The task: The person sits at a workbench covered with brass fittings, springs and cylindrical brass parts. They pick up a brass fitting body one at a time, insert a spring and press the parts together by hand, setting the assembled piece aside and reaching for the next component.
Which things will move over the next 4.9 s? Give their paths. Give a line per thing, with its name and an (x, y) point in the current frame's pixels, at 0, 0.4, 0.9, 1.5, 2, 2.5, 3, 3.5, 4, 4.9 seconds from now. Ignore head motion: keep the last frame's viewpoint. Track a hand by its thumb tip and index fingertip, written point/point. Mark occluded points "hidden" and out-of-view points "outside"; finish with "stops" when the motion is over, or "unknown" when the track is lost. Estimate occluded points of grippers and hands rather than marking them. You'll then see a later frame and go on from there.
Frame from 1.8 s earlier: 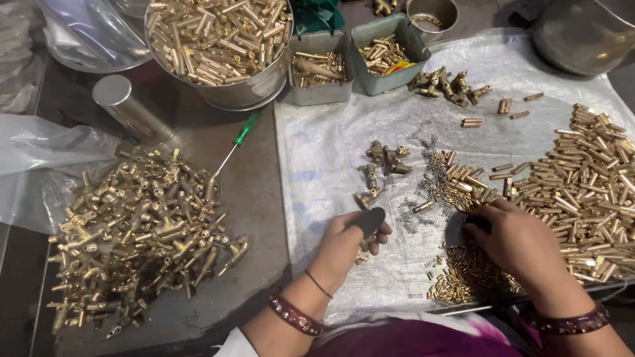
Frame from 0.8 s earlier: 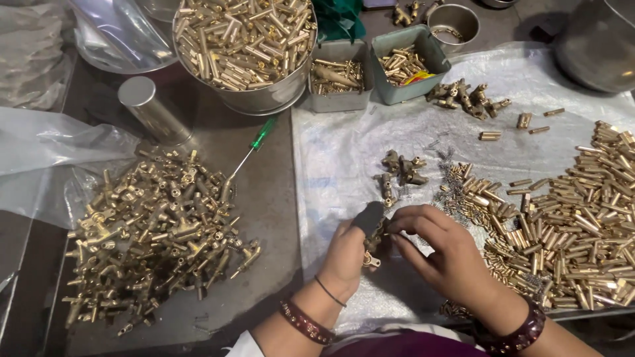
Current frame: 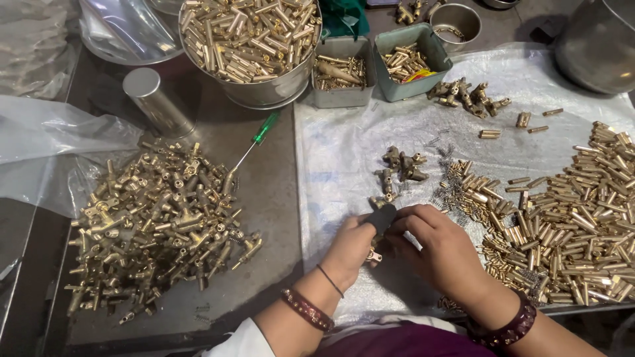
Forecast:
bunch of brass valve fittings: (375, 250) (375, 251) (371, 245) (371, 241) (367, 236) (344, 215) (329, 207) (302, 184) (283, 172) (283, 172)
left hand: (378, 222)/(391, 230) (380, 219)/(394, 226) (378, 214)/(391, 219) (377, 216)/(390, 216) (374, 201)/(385, 212) (341, 189)/(351, 188) (321, 192)/(324, 175) (323, 179)/(311, 167) (390, 244)/(395, 228) (389, 248)/(392, 238)
right hand: (394, 243)/(396, 230) (397, 240)/(402, 229) (393, 226)/(386, 197) (394, 222)/(393, 200) (393, 223)/(391, 201) (393, 222)/(392, 202) (392, 224)/(393, 202) (393, 224)/(395, 201) (399, 229)/(395, 199) (395, 220)/(395, 202)

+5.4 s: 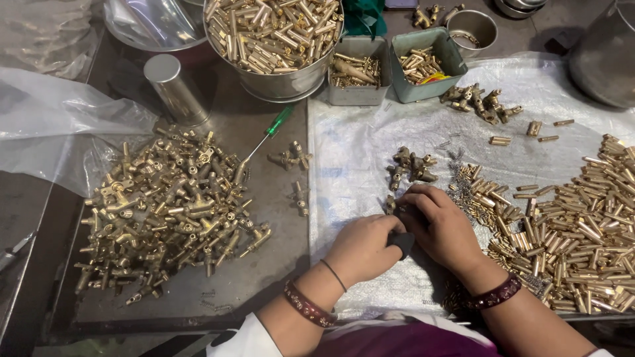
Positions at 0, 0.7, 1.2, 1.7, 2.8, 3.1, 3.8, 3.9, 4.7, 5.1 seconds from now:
brass valve fitting body: (391, 202) (391, 202) (391, 202) (391, 202) (391, 202) (391, 202) (391, 202) (391, 202) (397, 207) (397, 214)
left hand: (396, 248)/(400, 234) (397, 249)/(399, 237) (397, 250)/(399, 237) (394, 245)/(399, 229) (394, 245)/(399, 232) (394, 246)/(398, 233) (394, 247)/(399, 233) (394, 247)/(399, 233) (394, 247)/(398, 234) (387, 242)/(387, 202)

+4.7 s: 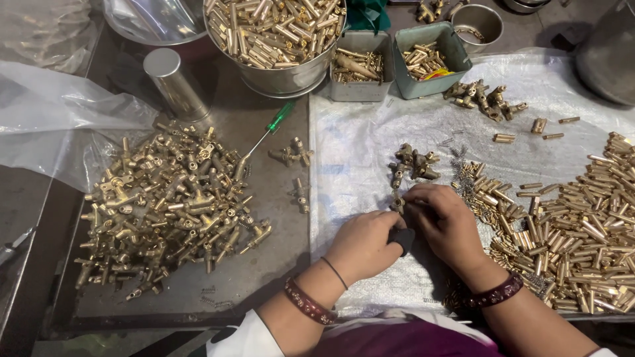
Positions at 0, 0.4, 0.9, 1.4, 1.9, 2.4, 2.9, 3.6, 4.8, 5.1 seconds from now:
brass valve fitting body: (399, 204) (399, 212) (385, 220) (368, 199) (391, 213) (374, 198) (409, 227) (408, 229) (397, 233) (395, 231)
left hand: (396, 245)/(400, 232) (389, 239)/(389, 199) (389, 239)/(400, 212) (383, 208)/(390, 199) (388, 232)/(398, 213) (383, 220)/(392, 197) (408, 242)/(428, 225) (406, 245)/(421, 234) (401, 227)/(414, 235) (389, 209)/(400, 223)
right hand: (410, 211)/(409, 198) (416, 215)/(411, 204) (431, 207)/(425, 204) (431, 218)/(424, 206) (421, 214)/(415, 201) (469, 192)/(471, 178) (487, 201)/(494, 191) (443, 216)/(435, 209) (503, 206)/(502, 191) (483, 259)/(478, 243)

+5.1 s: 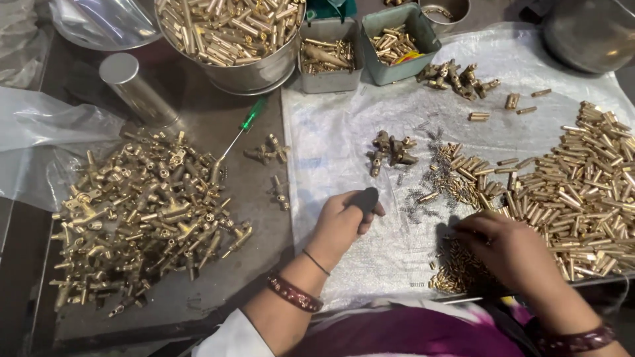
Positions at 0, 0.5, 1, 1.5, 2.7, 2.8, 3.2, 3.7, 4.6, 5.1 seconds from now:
brass valve fitting body: (405, 158) (405, 158) (405, 158) (405, 158) (407, 164) (400, 165) (373, 216) (369, 223) (378, 213) (386, 224)
short brass cylinder: (478, 119) (478, 119) (478, 119) (478, 119) (478, 119) (478, 119) (478, 119) (478, 119) (431, 174) (401, 208)
left hand: (367, 200)/(379, 213) (371, 193)/(382, 216) (362, 188)/(377, 216) (358, 200)/(373, 214) (375, 215)/(384, 225) (373, 209)/(375, 235) (383, 233)/(390, 212) (380, 238)/(389, 222) (387, 226)/(393, 218) (384, 241)/(393, 225)
right hand: (463, 241)/(458, 225) (450, 248)/(454, 232) (394, 217)/(393, 206) (379, 221)/(380, 208) (405, 175)/(404, 161) (399, 178)/(399, 157) (390, 181)/(392, 163) (382, 223)/(382, 211) (481, 121)/(490, 124) (413, 210)/(402, 201)

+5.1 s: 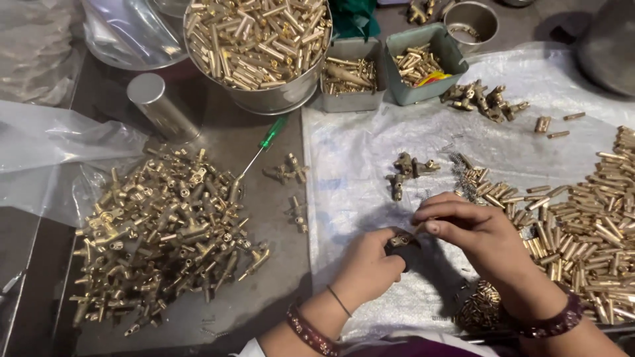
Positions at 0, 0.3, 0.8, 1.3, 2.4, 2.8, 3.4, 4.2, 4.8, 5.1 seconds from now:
brass valve fitting body: hidden hidden (387, 255) (379, 253) (372, 253) (375, 253) hidden hidden hidden (381, 261)
brass valve fitting body: (402, 240) (409, 243) (400, 240) (390, 237) (378, 241) hidden hidden hidden hidden hidden
brass valve fitting body: (398, 187) (398, 187) (398, 187) (398, 187) (394, 178) (372, 206) (396, 234) (391, 228) (402, 249) (396, 243)
short brass cylinder: (465, 161) (465, 161) (465, 161) (465, 161) (465, 161) (465, 161) (465, 161) (442, 186) (412, 239) hidden
left hand: (400, 257)/(409, 240) (401, 260)/(413, 240) (394, 240)/(410, 240) (389, 210)/(400, 243) (380, 212)/(383, 239) (379, 213)/(396, 210) (401, 250)/(407, 236) (404, 241)/(410, 230) (402, 263)/(418, 247) (405, 238)/(416, 245)
right hand: (431, 227)/(420, 218) (430, 228)/(421, 206) (483, 236)/(480, 222) (452, 225)/(450, 213) (395, 185)/(398, 165) (454, 167)/(454, 155) (418, 213)/(412, 199) (444, 190)/(442, 179) (425, 239)/(417, 229) (467, 222)/(461, 203)

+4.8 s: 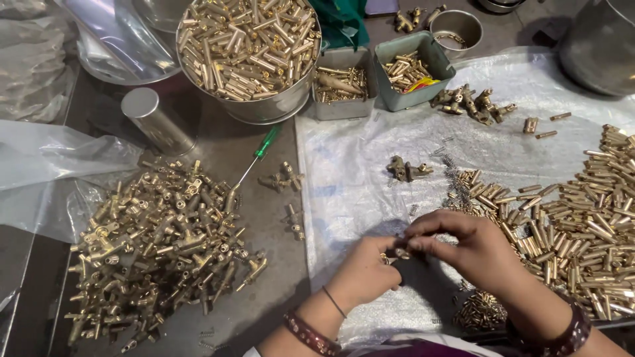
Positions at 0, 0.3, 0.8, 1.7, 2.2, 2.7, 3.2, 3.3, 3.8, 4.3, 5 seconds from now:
brass valve fitting body: (396, 255) (389, 249) (376, 237) (379, 251) hidden hidden hidden hidden hidden hidden hidden
brass valve fitting body: (419, 171) (419, 171) (419, 171) (419, 171) (414, 168) (401, 197) (385, 194) (394, 199) (439, 221) (423, 222) (412, 222)
left hand: (397, 269)/(412, 253) (399, 243)/(409, 250) (376, 222)/(389, 237) (373, 235)/(390, 238) (377, 222)/(393, 233) (369, 221)/(379, 226) (374, 242)/(372, 199) (375, 240)/(387, 222) (379, 231)/(384, 224) (387, 259)/(392, 211) (387, 256)/(385, 210)
right hand: (417, 244)/(409, 234) (458, 226)/(451, 207) (469, 297)/(454, 273) (399, 250)/(395, 238) (419, 178)/(415, 167) (413, 197)/(408, 183) (388, 210)/(381, 195) (386, 168)/(378, 157) (434, 194)/(434, 172) (432, 221)/(429, 209) (410, 236)/(411, 218)

